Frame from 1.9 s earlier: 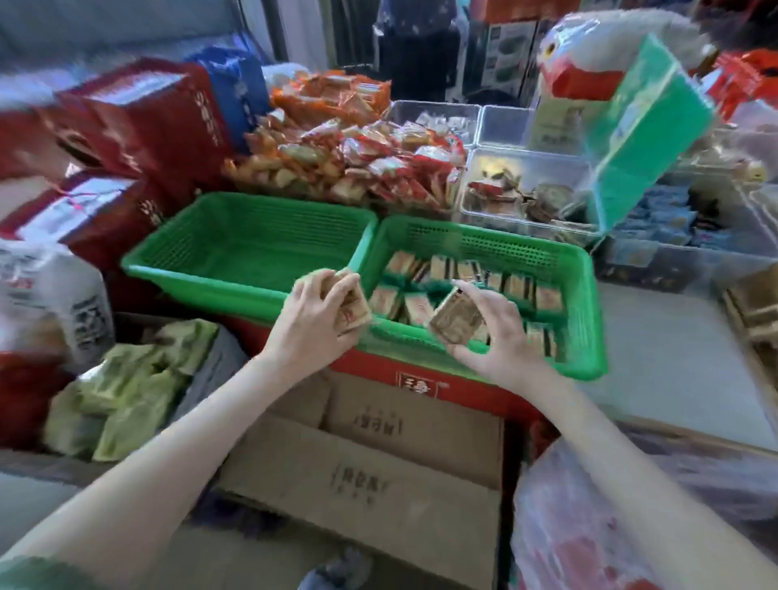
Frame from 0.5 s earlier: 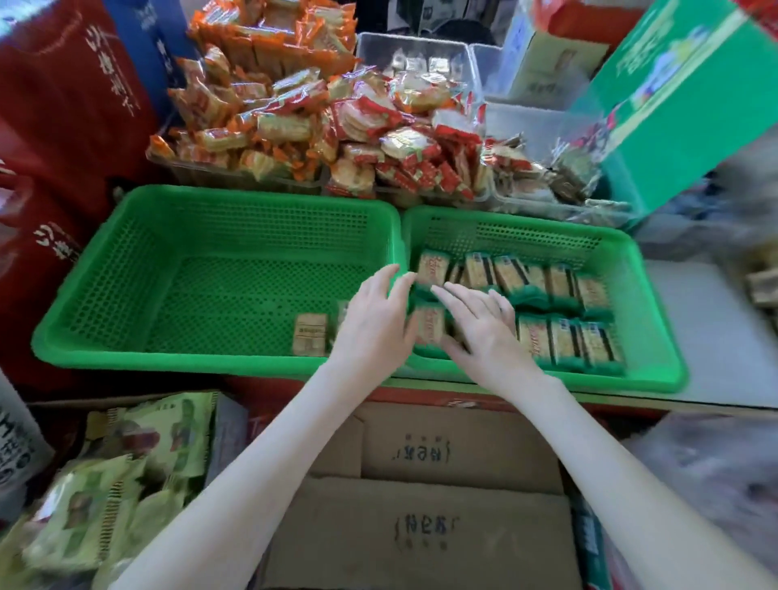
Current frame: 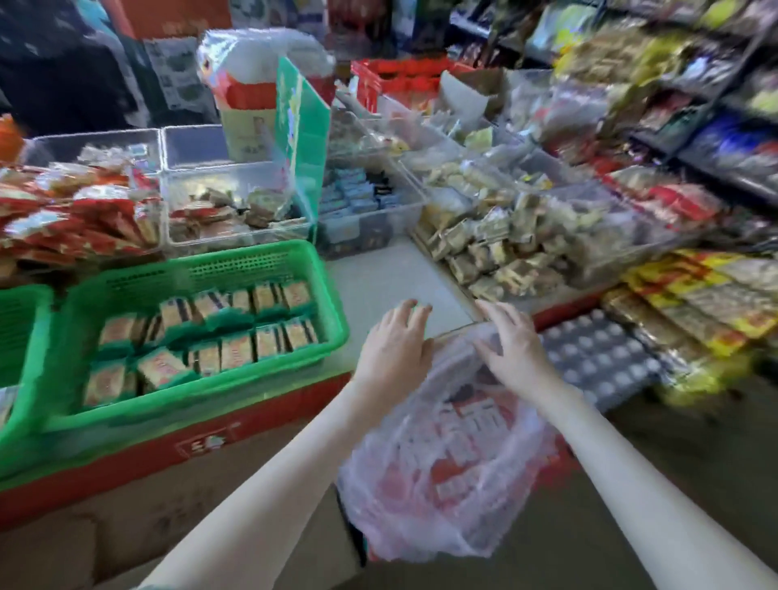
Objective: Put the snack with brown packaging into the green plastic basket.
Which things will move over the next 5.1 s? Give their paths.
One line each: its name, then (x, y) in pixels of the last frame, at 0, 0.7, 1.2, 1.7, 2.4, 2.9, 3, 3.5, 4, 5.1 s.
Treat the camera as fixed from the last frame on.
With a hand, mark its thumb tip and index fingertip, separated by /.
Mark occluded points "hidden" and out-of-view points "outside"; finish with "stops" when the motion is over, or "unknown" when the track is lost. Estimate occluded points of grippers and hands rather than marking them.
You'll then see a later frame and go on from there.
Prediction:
brown snack packet: hidden (497, 284) (490, 292) (511, 305) (25, 456) outside outside outside outside hidden
brown snack packet: hidden (529, 267) (518, 274) (536, 288) (196, 353) outside outside outside outside hidden
left hand: (425, 344)/(423, 307) (510, 294)/(495, 271) (502, 311)/(488, 288) (524, 325)/(508, 292) (70, 478)/(19, 428) outside outside outside outside (548, 289)/(538, 261)
right hand: (475, 338)/(480, 304) (536, 278)/(539, 252) (530, 291)/(520, 261) (539, 305)/(536, 268) (185, 386)/(172, 331) outside outside outside outside (595, 297)/(599, 262)

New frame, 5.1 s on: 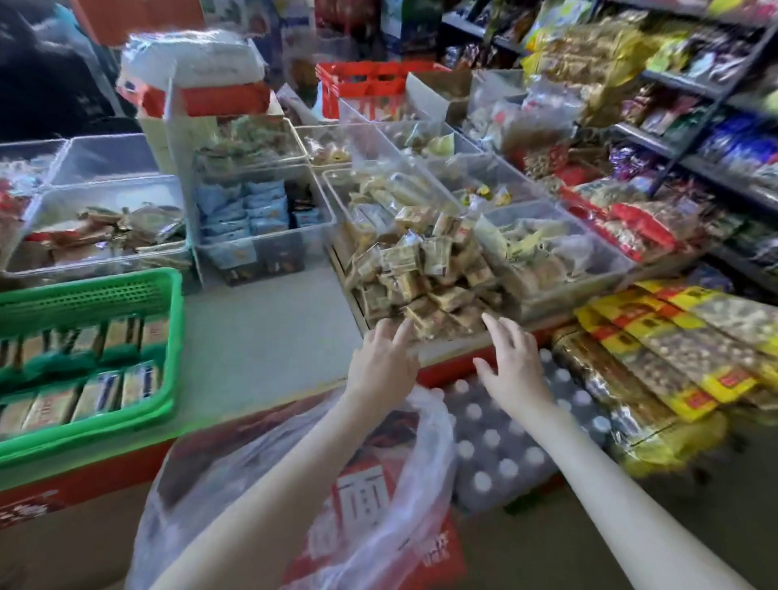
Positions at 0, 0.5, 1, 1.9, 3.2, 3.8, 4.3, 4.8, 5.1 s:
brown snack packet: hidden (423, 310) (430, 319) (281, 461) outside outside outside hidden hidden
brown snack packet: hidden (445, 300) (457, 301) (334, 433) outside outside stops
left hand: (412, 347)/(407, 309) (437, 330)/(427, 310) (437, 341)/(432, 310) (305, 500)/(294, 437) outside outside outside outside outside
right hand: (478, 357)/(487, 312) (448, 315)/(450, 294) (467, 314)/(461, 294) (326, 465)/(347, 437) outside outside outside outside outside

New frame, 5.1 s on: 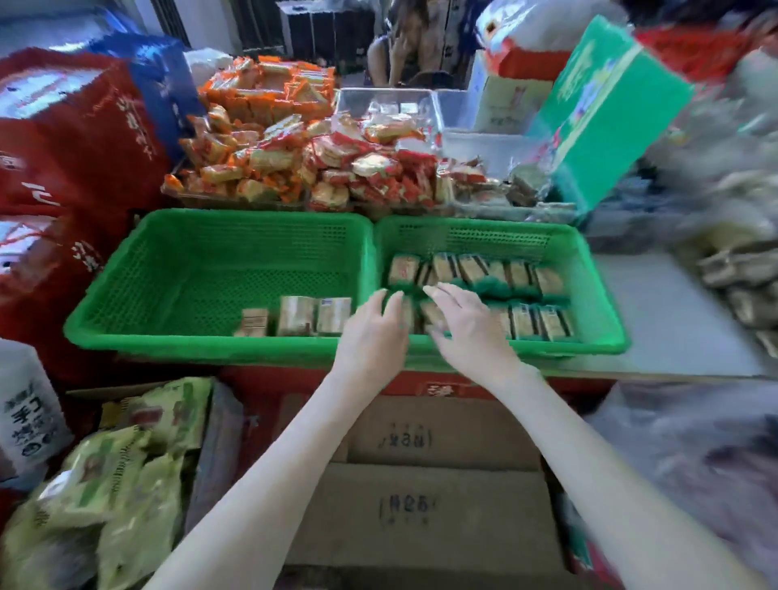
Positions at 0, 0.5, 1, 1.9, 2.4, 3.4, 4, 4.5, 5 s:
brown snack packet: hidden hidden outside outside (613, 466) (162, 318) (216, 317) (213, 325) hidden
brown snack packet: hidden hidden outside outside (702, 430) (239, 299) (257, 263) (203, 288) (210, 324)
left hand: (399, 333)/(392, 294) outside outside outside (614, 493)/(590, 438) (183, 343)/(143, 302) (220, 344)/(227, 287) (195, 317)/(188, 279) (198, 329)/(210, 305)
right hand: (429, 323)/(427, 282) outside outside outside (676, 444)/(664, 381) (228, 308)/(253, 280) (254, 267)/(283, 251) (199, 300)/(220, 279) (216, 331)/(223, 307)

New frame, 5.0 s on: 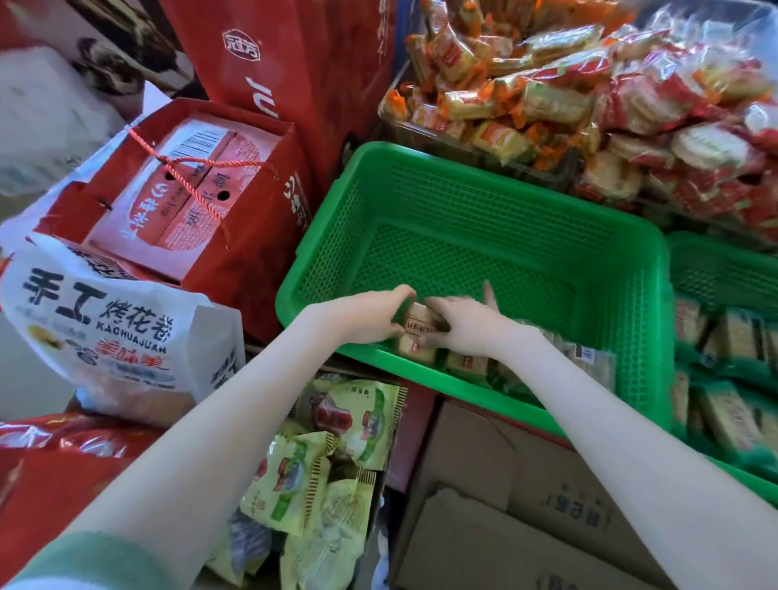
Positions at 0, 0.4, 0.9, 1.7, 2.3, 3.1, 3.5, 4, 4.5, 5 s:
brown snack packet: hidden hidden hidden outside outside outside outside (396, 459) (279, 299) (348, 256)
brown snack packet: outside outside outside outside outside outside outside (563, 399) (354, 304) (361, 308)
left hand: (400, 328)/(411, 293) (538, 392)/(546, 337) outside outside outside outside outside (405, 507)/(356, 481) (279, 333)/(234, 289) (350, 294)/(309, 247)
right hand: (418, 335)/(422, 297) (603, 389)/(613, 334) outside outside outside outside outside (547, 418)/(551, 346) (364, 326)/(353, 275) (361, 238)/(348, 241)

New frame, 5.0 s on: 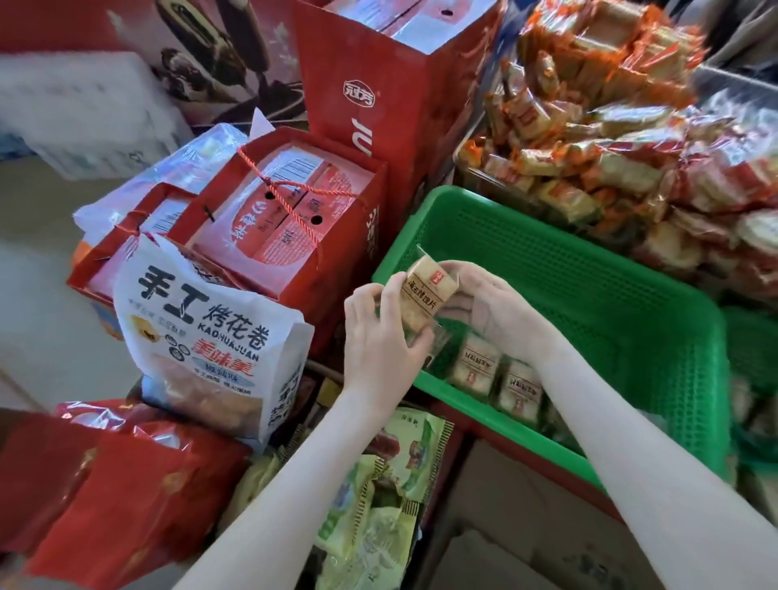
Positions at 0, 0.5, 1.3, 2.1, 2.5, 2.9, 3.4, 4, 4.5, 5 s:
brown snack packet: (425, 291) (430, 329) hidden hidden hidden hidden hidden (428, 339) stops
brown snack packet: hidden hidden hidden outside outside outside outside (577, 537) (553, 289) (611, 307)
brown snack packet: hidden hidden hidden outside outside outside outside (753, 510) (598, 329) (602, 368)
left hand: (423, 326)/(394, 278) (421, 338)/(412, 306) outside outside outside outside outside (568, 589)/(567, 518) (538, 309)/(544, 253) (601, 325)/(601, 287)
right hand: (447, 277)/(428, 277) (435, 333)/(431, 305) outside outside outside outside outside (772, 581)/outside (593, 349)/(620, 316) (658, 363)/(692, 318)

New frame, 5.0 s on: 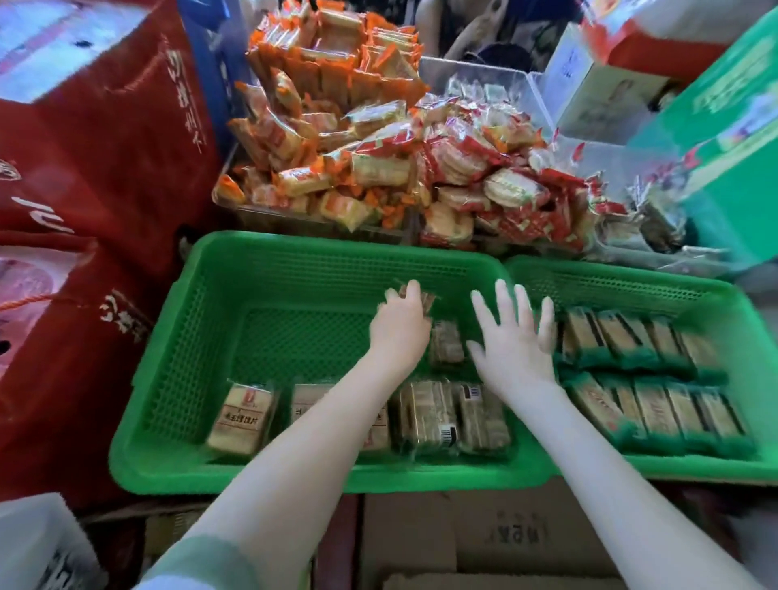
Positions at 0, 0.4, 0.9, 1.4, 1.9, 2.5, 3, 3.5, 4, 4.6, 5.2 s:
brown snack packet: (416, 299) (448, 326) (462, 335) stops
brown snack packet: hidden hidden hidden hidden outside outside outside outside outside (634, 489) (317, 317)
brown snack packet: hidden hidden hidden hidden outside outside outside outside outside (759, 474) (407, 325)
left hand: (420, 316)/(408, 280) (451, 354)/(464, 315) (762, 466)/(759, 398) outside outside outside outside outside outside (662, 557)/(671, 498) (333, 345)/(336, 306)
right hand: (473, 333)/(481, 283) (493, 358)/(506, 315) outside outside outside outside outside outside outside (727, 501)/(753, 403) (398, 356)/(402, 298)

